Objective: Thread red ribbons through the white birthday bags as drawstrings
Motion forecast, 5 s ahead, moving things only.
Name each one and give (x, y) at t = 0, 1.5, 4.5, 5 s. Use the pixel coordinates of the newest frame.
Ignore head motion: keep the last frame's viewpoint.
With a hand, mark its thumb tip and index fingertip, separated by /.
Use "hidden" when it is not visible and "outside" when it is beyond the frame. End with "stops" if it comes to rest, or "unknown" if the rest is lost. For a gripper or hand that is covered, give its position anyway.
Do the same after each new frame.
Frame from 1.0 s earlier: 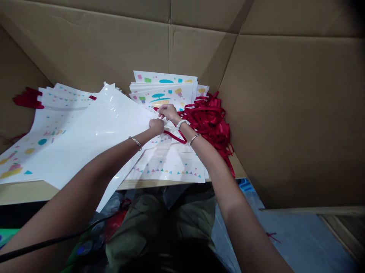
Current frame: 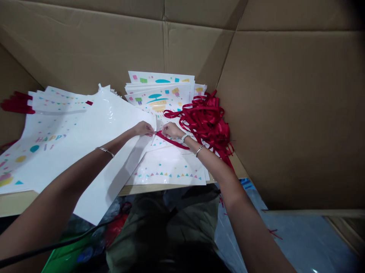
glossy white birthday bag: (98, 148) (97, 148) (89, 157) (88, 156)

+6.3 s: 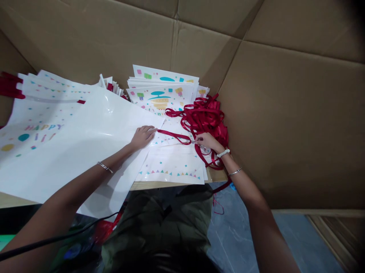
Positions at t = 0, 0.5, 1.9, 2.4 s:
glossy white birthday bag: (86, 150) (83, 148) (104, 168) (104, 170)
red ribbon: (177, 136) (163, 128) hidden (164, 127)
right hand: (193, 137)/(193, 140) (168, 127)/(168, 131) unknown

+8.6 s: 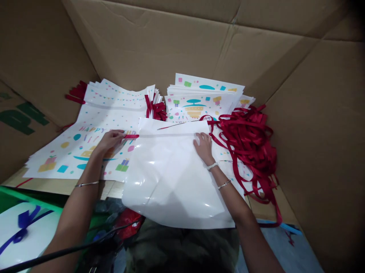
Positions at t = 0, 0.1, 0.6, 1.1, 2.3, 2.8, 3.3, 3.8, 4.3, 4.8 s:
red ribbon: hidden hidden hidden (215, 135) (171, 137) (130, 151) (149, 154) (151, 157) (147, 168) (147, 168)
thin metal threading wire: (177, 124) (177, 124) (177, 124) (177, 124) (177, 124) (177, 124) (185, 125) (186, 172) (163, 182) (164, 184)
right hand: (195, 140)/(196, 134) (195, 140)/(196, 134) (195, 141)/(197, 134) (219, 135)/(216, 132) (188, 157)/(187, 157) (153, 153)/(150, 153) (167, 125)/(168, 127) (160, 119)/(165, 124) (152, 139)/(156, 142) (154, 139)/(157, 142)

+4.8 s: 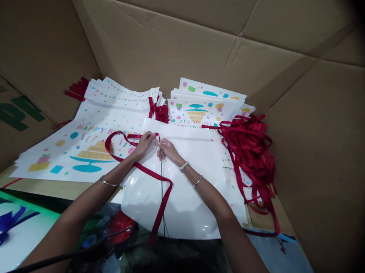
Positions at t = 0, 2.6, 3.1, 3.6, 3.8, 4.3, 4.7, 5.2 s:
red ribbon: (147, 171) (136, 179) (133, 191) (130, 193) (129, 194) (130, 196) (129, 197) (130, 199)
thin metal threading wire: (163, 188) (186, 174) (183, 175) (179, 177) (181, 175) (176, 181) (183, 176) (184, 181)

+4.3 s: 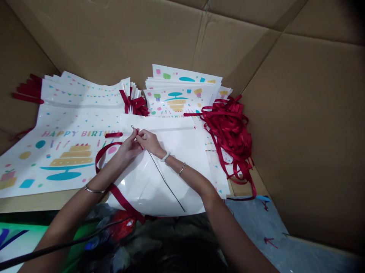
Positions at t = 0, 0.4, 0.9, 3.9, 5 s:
glossy white birthday bag: (161, 167) (161, 167) (161, 167) (119, 163) (120, 164)
red ribbon: (117, 194) (116, 195) (118, 197) (205, 162) (220, 141)
thin metal threading wire: (160, 171) (167, 165) (168, 169) (199, 151) (199, 151)
left hand: (138, 127)/(140, 131) (137, 127)/(135, 132) (138, 130)/(138, 132) (174, 140)/(180, 134) (174, 140)/(180, 134)
right hand: (135, 136)/(138, 138) (138, 135)/(140, 137) (133, 130)/(140, 137) (187, 134)/(189, 136) unknown

